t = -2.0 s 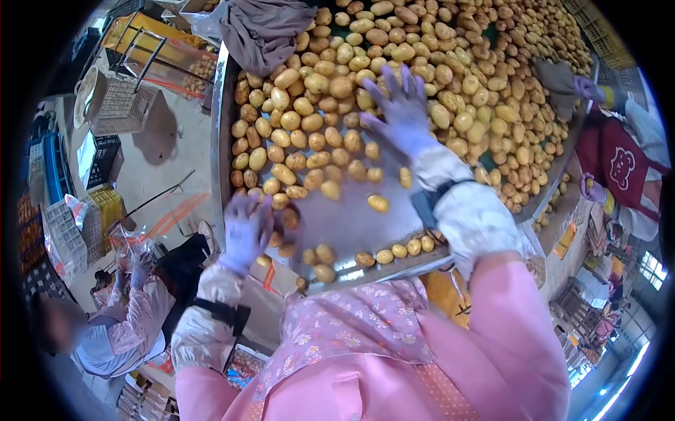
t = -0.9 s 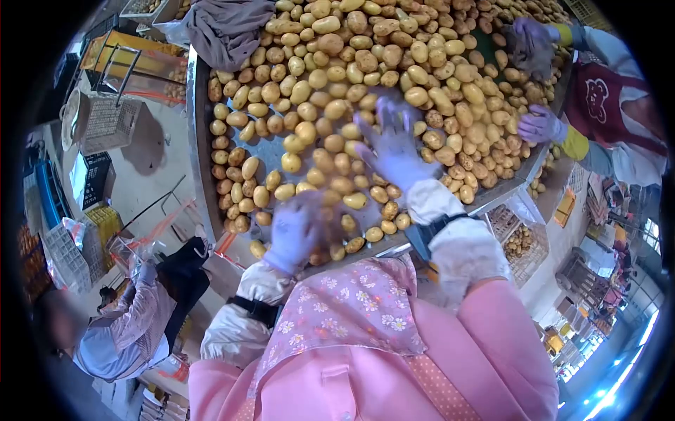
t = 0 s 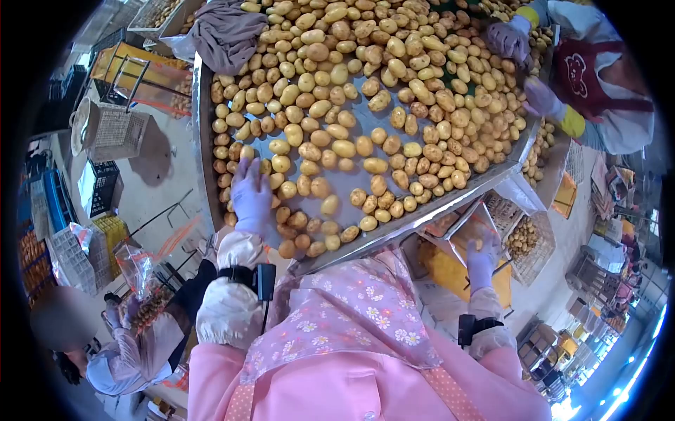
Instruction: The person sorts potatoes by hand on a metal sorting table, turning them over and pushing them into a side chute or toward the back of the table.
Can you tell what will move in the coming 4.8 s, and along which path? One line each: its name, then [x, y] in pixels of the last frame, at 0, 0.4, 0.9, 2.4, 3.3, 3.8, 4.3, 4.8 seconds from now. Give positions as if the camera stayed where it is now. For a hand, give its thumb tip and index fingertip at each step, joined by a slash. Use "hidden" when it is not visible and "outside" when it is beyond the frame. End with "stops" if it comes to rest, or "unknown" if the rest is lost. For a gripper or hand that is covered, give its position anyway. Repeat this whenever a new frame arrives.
loose yellow potatoes: [322, 158] [311, 158] [289, 123] [292, 124] [325, 164] [344, 136] [343, 162] [337, 163]
left hand: [265, 176]/[258, 160] [299, 215]/[297, 196] [243, 114]/[244, 111] [238, 126]/[238, 116] [311, 224]/[313, 209] [326, 152]/[337, 142] [385, 233]/[394, 209] [354, 246]/[364, 233]
right hand: [468, 235]/[479, 223] [343, 193]/[339, 171] [307, 132]/[311, 100] [304, 85]/[319, 57] [362, 174]/[353, 164] [351, 183]/[354, 174] [424, 212]/[424, 208] [382, 187]/[387, 157]

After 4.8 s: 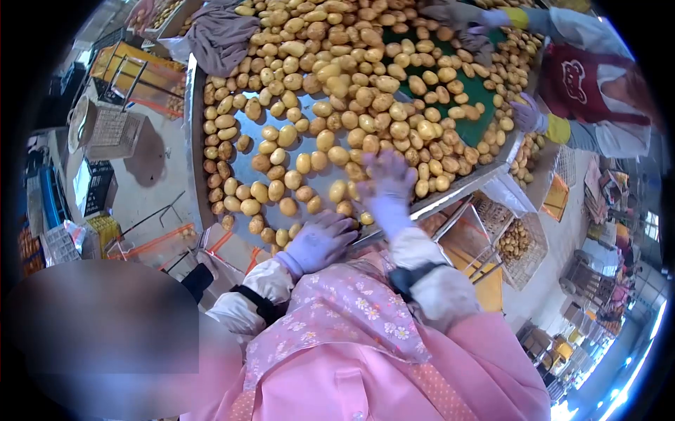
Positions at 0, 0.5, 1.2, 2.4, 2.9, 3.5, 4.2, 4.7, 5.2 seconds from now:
loose yellow potatoes: [322, 163] [278, 145] [319, 150] [289, 145] [315, 143] [302, 123] [310, 122] [338, 135] [352, 127]
small yellow potato: hidden hidden hidden hidden hidden hidden hidden [432, 220] [463, 230]
left hand: [338, 245]/[348, 232] [231, 189]/[226, 174] [246, 174]/[245, 156] [242, 181]/[241, 164] [279, 185]/[274, 169] [292, 192]/[291, 189] [286, 153]/[289, 155] [368, 195]/[375, 185] [384, 216]/[397, 201]
right hand: [366, 187]/[371, 157] [305, 183]/[295, 168] [494, 207]/[494, 198] [307, 181]/[298, 175] [460, 231]/[468, 219] [338, 114]/[337, 108] [471, 202]/[475, 195] [423, 219]/[426, 209] [419, 212]/[405, 203]

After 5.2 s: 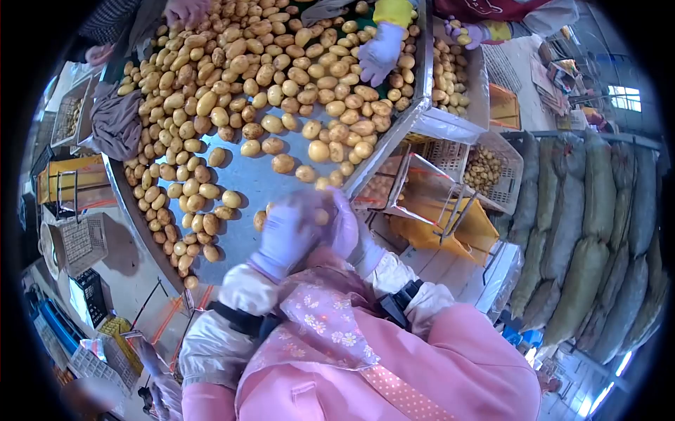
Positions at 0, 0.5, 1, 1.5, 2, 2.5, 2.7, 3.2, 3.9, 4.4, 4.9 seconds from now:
loose yellow potatoes: [237, 147] [250, 138] [260, 127] [213, 168] [195, 186] [207, 195] [198, 173] [242, 133] [240, 175] [201, 171] [207, 179]
small yellow potato: [404, 185] [439, 181] hidden hidden hidden hidden hidden hidden hidden hidden hidden
left hand: [307, 213]/[314, 192] [337, 237]/[342, 204] [315, 253]/[311, 214] [254, 267]/[254, 242] [185, 219]/[169, 209] [201, 253]/[196, 239] [190, 206]/[185, 191] [234, 211]/[224, 188] [194, 235]/[183, 223] [198, 250]/[189, 235] [192, 194]/[180, 173]
right hand: [343, 192]/[328, 189] [429, 179]/[438, 171] [319, 191]/[314, 175] [265, 219]/[247, 196] [223, 184]/[207, 161] [236, 180]/[232, 169] [178, 181]/[173, 177] [238, 177]/[237, 169] [384, 154]/[393, 138] [238, 141]/[223, 120] [257, 171]/[239, 157]

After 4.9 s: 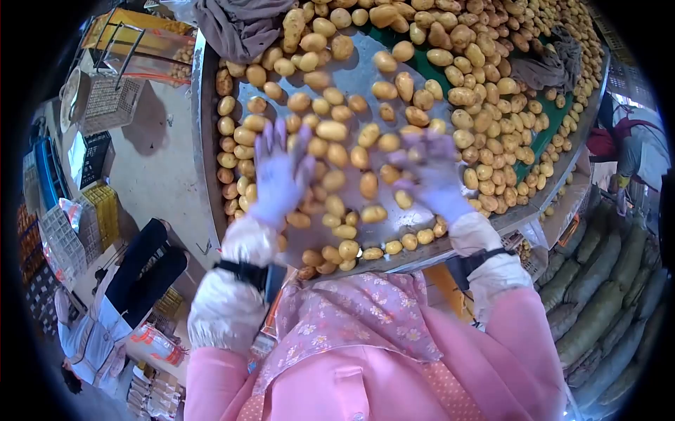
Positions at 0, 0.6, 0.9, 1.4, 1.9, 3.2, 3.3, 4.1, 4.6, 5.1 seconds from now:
loose yellow potatoes: [337, 158] [347, 157] [350, 171] [358, 172] [395, 200] [323, 150] [323, 160] [331, 180] [350, 188] [368, 202]
left hand: [309, 161]/[309, 129] [296, 193]/[291, 173] [326, 195]/[330, 183] [249, 215]/[253, 203] [396, 260]/[404, 253] [247, 155]/[237, 136] [282, 174]/[263, 147] [290, 188]/[288, 173] [299, 200]/[296, 184] [366, 262]/[384, 245]
right hand: [395, 185]/[386, 159] [414, 65]/[433, 41] [383, 176]/[385, 148] [315, 239]/[306, 235] [459, 282]/[470, 264] [317, 139]/[324, 102] [341, 188]/[332, 156] [336, 199]/[331, 179] [475, 260]/[486, 246] [504, 265]/[500, 256]

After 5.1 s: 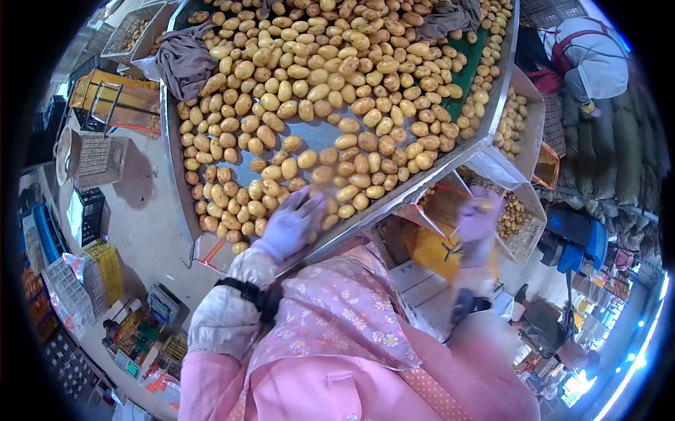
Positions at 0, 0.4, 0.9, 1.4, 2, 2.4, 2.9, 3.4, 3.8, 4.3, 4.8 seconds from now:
loose yellow potatoes: [301, 163] [292, 164] [281, 164] [296, 149] [289, 161] [292, 153] [273, 145] [282, 150] [248, 138] [276, 159] [264, 155]
left hand: [316, 224]/[327, 201] [299, 217]/[303, 208] [320, 190]/[321, 167] [304, 171]/[301, 152] [224, 207]/[210, 193] [312, 237]/[317, 211] [211, 180]/[206, 163] [292, 227]/[300, 202] [206, 185]/[201, 170] [248, 177]/[236, 158] [219, 172]/[216, 157]
right hand: [473, 198]/[465, 191] [326, 193]/[319, 182] [368, 195]/[367, 187] [398, 207]/[386, 203] [504, 218]/[512, 215] [442, 150]/[438, 139] [385, 149]/[382, 138] [319, 188]/[318, 163] [274, 101]/[277, 71] [350, 181]/[347, 158] [306, 130]/[293, 120]

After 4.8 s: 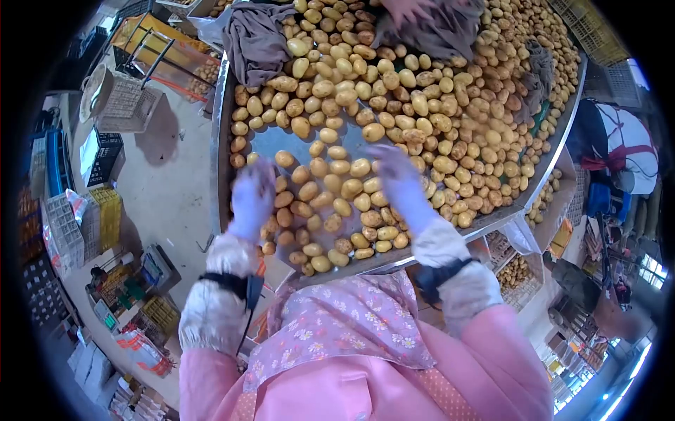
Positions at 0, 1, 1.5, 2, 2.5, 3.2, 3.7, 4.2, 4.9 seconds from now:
loose yellow potatoes: [327, 179] [353, 200] [331, 200] [308, 179] [336, 181] [330, 188] [336, 186] [326, 137] [353, 174]
left hand: [272, 179]/[271, 162] [374, 257]/[384, 233] [337, 261]/[347, 243] [259, 171]/[253, 153] [290, 265]/[296, 250] [280, 224]/[280, 209] [321, 256]/[328, 236] [323, 170]/[329, 153] [319, 245]/[325, 228]
right hand: [377, 170]/[367, 155] [458, 260]/[451, 246] [375, 229]/[377, 202] [310, 177]/[311, 143] [398, 221]/[402, 192] [388, 218]/[377, 198] [363, 241]/[355, 214] [359, 116]/[360, 91] [401, 214]/[394, 202]

